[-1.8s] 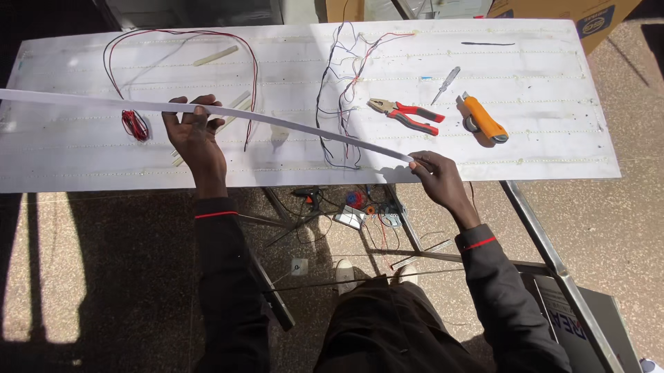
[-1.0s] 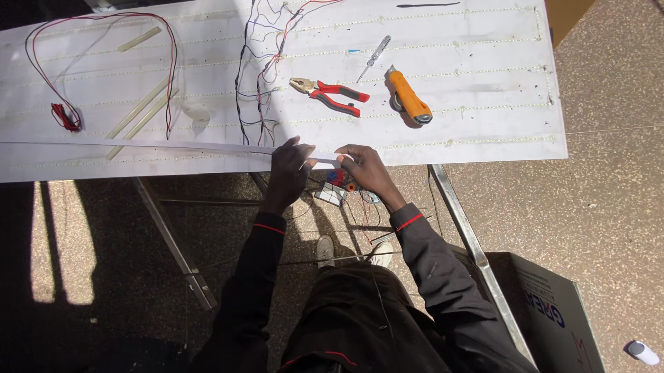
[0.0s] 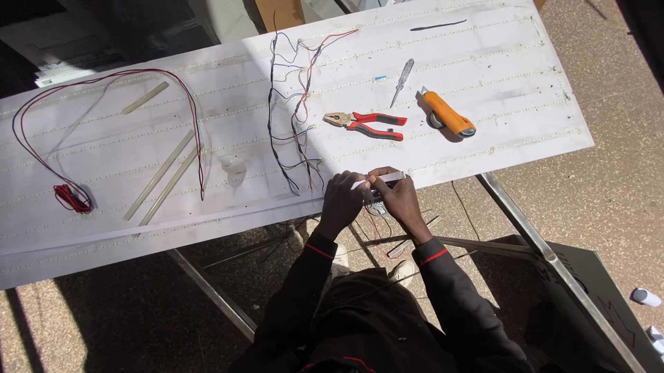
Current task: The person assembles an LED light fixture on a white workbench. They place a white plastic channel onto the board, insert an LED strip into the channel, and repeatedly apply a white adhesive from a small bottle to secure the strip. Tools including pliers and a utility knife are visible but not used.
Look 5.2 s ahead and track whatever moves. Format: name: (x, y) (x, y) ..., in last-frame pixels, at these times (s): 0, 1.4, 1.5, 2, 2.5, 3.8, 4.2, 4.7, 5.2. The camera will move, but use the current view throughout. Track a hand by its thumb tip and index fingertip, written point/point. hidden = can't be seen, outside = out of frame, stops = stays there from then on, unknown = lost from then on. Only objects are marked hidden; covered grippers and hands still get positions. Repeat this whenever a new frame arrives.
long white plastic strip: (182, 222) (228, 283) (223, 285) (225, 293) (132, 289) (116, 232) (130, 236) (141, 225) (131, 222)
short white plastic piece: hidden hidden (354, 196) (360, 172) (341, 152) (335, 195) (354, 192) (309, 180) (310, 186)
left hand: (376, 186)/(371, 184) (341, 177)/(349, 162) (340, 179)/(346, 161) (348, 187)/(348, 168) (208, 250)/(191, 253) (283, 213)/(276, 195) (312, 190)/(311, 175) (309, 201)/(312, 195) (298, 192)/(285, 173)
right hand: (369, 183)/(369, 181) (347, 201)/(333, 190) (352, 185)/(346, 180) (347, 184)/(349, 186) (332, 162)/(334, 169) (325, 200)/(321, 200) (347, 200)/(342, 199) (305, 186)/(301, 177) (316, 194)/(303, 185)

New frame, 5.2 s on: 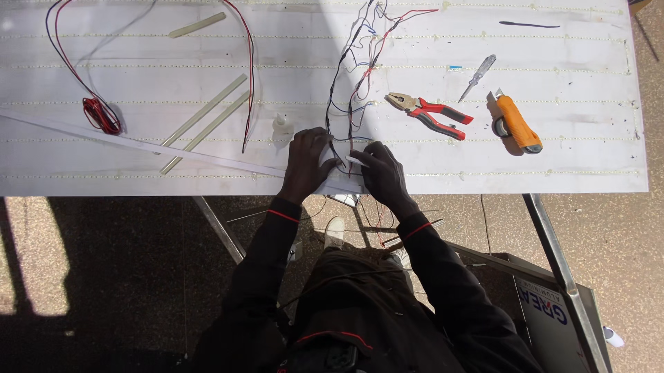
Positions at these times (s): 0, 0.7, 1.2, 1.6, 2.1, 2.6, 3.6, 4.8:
short white plastic piece: (357, 161) (357, 161) (386, 142) (372, 151) (401, 150) (382, 146) (352, 153) (350, 156)
black, red and blue wire harness: (350, 85) (353, 90) (353, 86) (352, 83) (362, 79) (358, 75) (352, 74) (350, 74)
left hand: (345, 163)/(336, 140) (352, 163)/(343, 139) (340, 159)/(338, 139) (342, 155)/(336, 137) (347, 154)/(339, 133) (369, 100)/(366, 80) (361, 138)/(357, 110) (346, 159)/(352, 150)
right hand: (361, 170)/(350, 157) (359, 170)/(355, 158) (369, 146)/(367, 139) (366, 162)/(371, 155) (395, 160)/(394, 144) (371, 155)/(370, 138) (352, 168)/(352, 151) (360, 168)/(348, 154)

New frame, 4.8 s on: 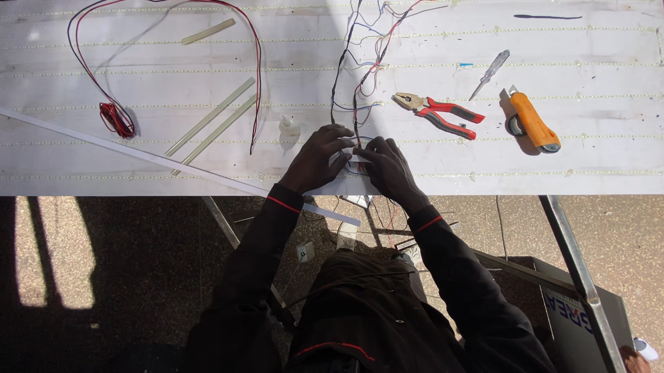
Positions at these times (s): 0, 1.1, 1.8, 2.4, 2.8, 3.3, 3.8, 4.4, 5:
long white plastic strip: (174, 165) (154, 145) (176, 149) stops
short white plastic piece: (356, 157) (364, 156) (378, 147) (353, 152) (354, 152) (365, 150) (372, 144) (365, 153) (355, 152)
black, red and blue wire harness: (355, 75) (351, 89) (357, 84) (364, 75) (366, 74) (355, 82) (348, 93) stops
left hand: (351, 161)/(357, 151) (298, 177)/(300, 169) (365, 172)/(351, 125) (341, 173)/(341, 152) (350, 172)/(346, 153) (358, 157)/(368, 142) (367, 170)/(364, 143) (366, 179)/(364, 148) (366, 178)/(364, 145)
right hand: (366, 169)/(354, 156) (364, 167)/(355, 151) (373, 156)/(370, 141) (355, 165)/(352, 143) (353, 164)/(350, 143) (353, 163)/(354, 145) (377, 153)/(373, 143) (379, 156)/(372, 153) (364, 155)/(360, 152)

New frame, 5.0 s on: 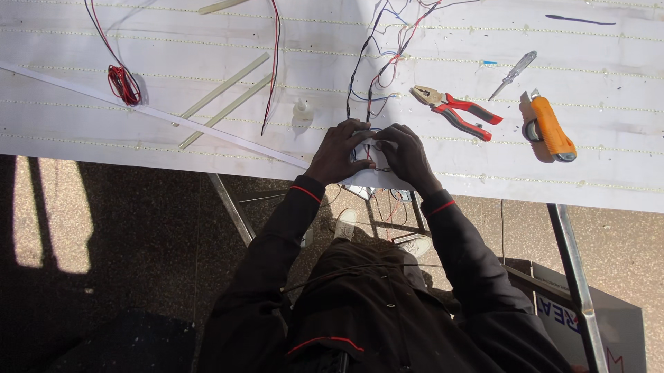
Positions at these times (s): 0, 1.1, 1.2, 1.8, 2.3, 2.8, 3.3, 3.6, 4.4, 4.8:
left hand: (378, 170)/(380, 136) (365, 147)/(373, 121) (365, 147)/(373, 123) (361, 146)/(374, 139) (365, 145)/(375, 139) (363, 148)/(374, 139) (361, 146)/(374, 139) (363, 147)/(376, 138) (355, 156)/(355, 141) (356, 159)/(355, 134)
right hand: (378, 146)/(374, 142) (383, 154)/(381, 147) (384, 154)/(381, 149) (390, 151)/(378, 150) (387, 150)/(379, 147) (391, 154)/(379, 152) (392, 161)/(379, 152) (392, 171)/(380, 152) (394, 166)/(381, 155) (384, 153)/(375, 152)

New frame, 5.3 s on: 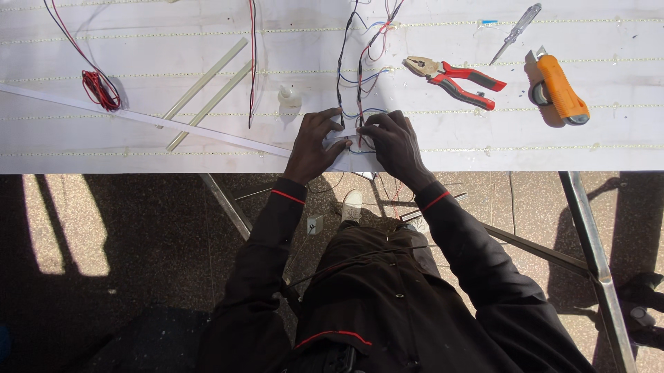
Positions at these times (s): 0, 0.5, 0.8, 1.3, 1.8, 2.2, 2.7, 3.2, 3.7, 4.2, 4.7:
short white plastic piece: (348, 133) (349, 133) (357, 132) (353, 132) (353, 129) (353, 128) (352, 127) (350, 126) (359, 131) stops
left hand: (351, 147)/(343, 136) (360, 146)/(354, 122) (354, 146)/(353, 134) (356, 142)/(352, 129) (356, 139)/(354, 120) (357, 138)/(355, 114) (355, 140)/(357, 107) (356, 138)/(353, 102) (357, 127)/(354, 99) (357, 127)/(352, 104) (357, 127)/(351, 106)
right hand: (371, 138)/(361, 138) (367, 142)/(357, 131) (372, 142)/(363, 131) (372, 147)/(365, 133) (372, 144)/(365, 136) (372, 145)/(364, 137) (367, 135)/(363, 134) (366, 139)/(361, 136) (373, 127)/(366, 120) (379, 127)/(376, 114) (373, 123)/(377, 125)

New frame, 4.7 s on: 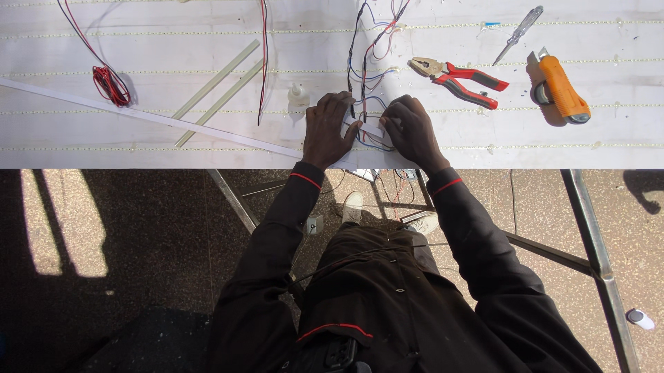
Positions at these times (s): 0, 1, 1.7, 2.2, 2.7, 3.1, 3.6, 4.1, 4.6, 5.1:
right hand: (380, 120)/(383, 122) (384, 119)/(383, 117) (410, 101)/(410, 98) (376, 121)/(370, 118) (375, 118)/(370, 121) (376, 122)/(372, 118) (382, 130)/(372, 132) (382, 136)/(368, 128) (375, 140)/(369, 129) (379, 133)/(370, 131)

